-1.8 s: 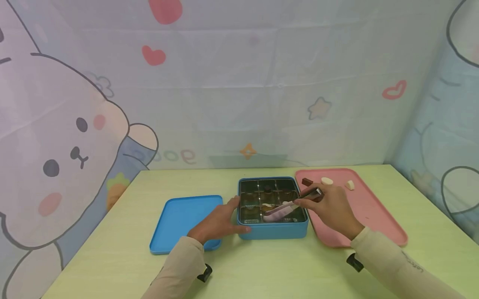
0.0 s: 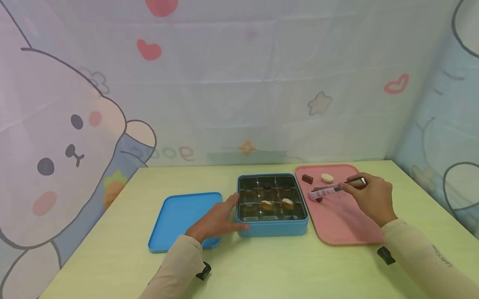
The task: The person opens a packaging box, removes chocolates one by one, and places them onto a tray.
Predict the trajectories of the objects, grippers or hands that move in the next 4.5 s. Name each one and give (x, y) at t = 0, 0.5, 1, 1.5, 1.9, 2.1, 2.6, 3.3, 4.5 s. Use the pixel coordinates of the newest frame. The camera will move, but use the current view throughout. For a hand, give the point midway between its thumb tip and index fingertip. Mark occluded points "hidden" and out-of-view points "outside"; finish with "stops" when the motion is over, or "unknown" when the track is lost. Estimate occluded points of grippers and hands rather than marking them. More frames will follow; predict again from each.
metal tongs with pink paw tips: (337, 189) (331, 172) (291, 184) (282, 190) (281, 191) (281, 190) (303, 163) (359, 180) (363, 177)
white oval chocolate: (267, 203) (267, 203) (267, 203) (266, 202) (266, 202) (266, 199) (275, 171) (334, 188) (336, 193)
right hand: (335, 180) (328, 167) (290, 178) (281, 183) (279, 184) (279, 184) (303, 159) (356, 173) (361, 171)

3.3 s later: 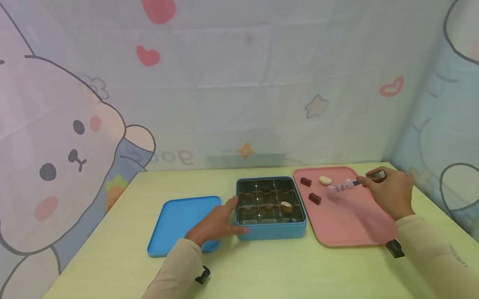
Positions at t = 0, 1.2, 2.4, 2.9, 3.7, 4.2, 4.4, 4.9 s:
metal tongs with pink paw tips: (357, 182) (360, 179) (359, 180) (309, 162) (276, 179) (276, 178) (276, 177) (278, 168)
dark square chocolate: hidden hidden (265, 191) (265, 191) (265, 191) (263, 189) (262, 188) (260, 176)
right hand: (354, 175) (358, 172) (356, 172) (308, 156) (272, 173) (272, 172) (273, 170) (277, 162)

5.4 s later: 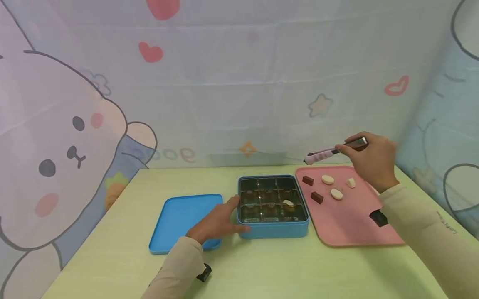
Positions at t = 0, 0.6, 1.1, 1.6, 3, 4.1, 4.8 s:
metal tongs with pink paw tips: (335, 151) (388, 173) (384, 182) (382, 183) (332, 188) (306, 202) (305, 204)
dark square chocolate: (307, 160) (362, 180) (361, 191) stops
right hand: (333, 145) (384, 165) (377, 175) (377, 175) (329, 180) (302, 190) (301, 194)

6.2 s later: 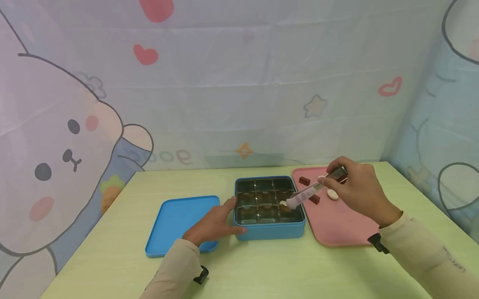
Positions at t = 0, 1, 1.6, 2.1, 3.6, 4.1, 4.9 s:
metal tongs with pink paw tips: (317, 188) (343, 200) (344, 202) (347, 197) (317, 181) (296, 192) (297, 192)
dark round chocolate: (291, 204) (322, 212) stops
right hand: (317, 178) (342, 190) (341, 192) (343, 189) (316, 174) (295, 183) (295, 184)

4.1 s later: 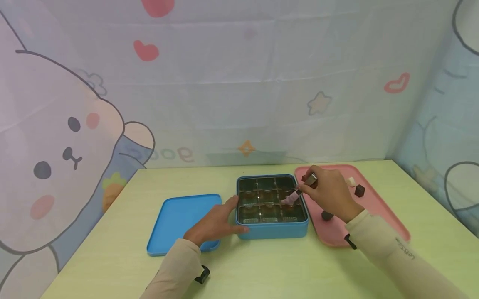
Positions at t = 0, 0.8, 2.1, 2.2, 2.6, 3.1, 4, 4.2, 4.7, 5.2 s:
metal tongs with pink paw tips: (299, 191) (300, 191) (360, 185) (365, 188) (367, 198) (369, 199) (350, 170) (339, 167) (313, 169) (299, 175)
white oval chocolate: (285, 202) (285, 201) (332, 192) (338, 196) (343, 206) (346, 207) (346, 207) (346, 207) (346, 207) hidden
right hand: (298, 182) (298, 183) (357, 178) (362, 182) (366, 190) (366, 190) (348, 164) (337, 161) (313, 164) (297, 169)

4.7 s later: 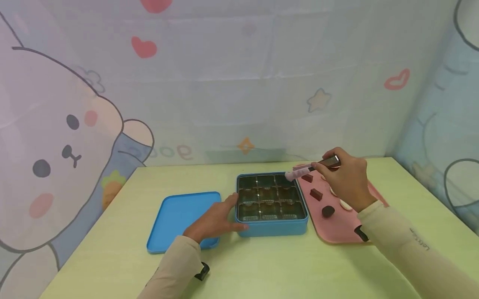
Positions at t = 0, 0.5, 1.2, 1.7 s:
metal tongs with pink paw tips: (313, 167) (299, 173) (293, 177) (295, 172)
right hand: (312, 162) (297, 166) (290, 170) (295, 164)

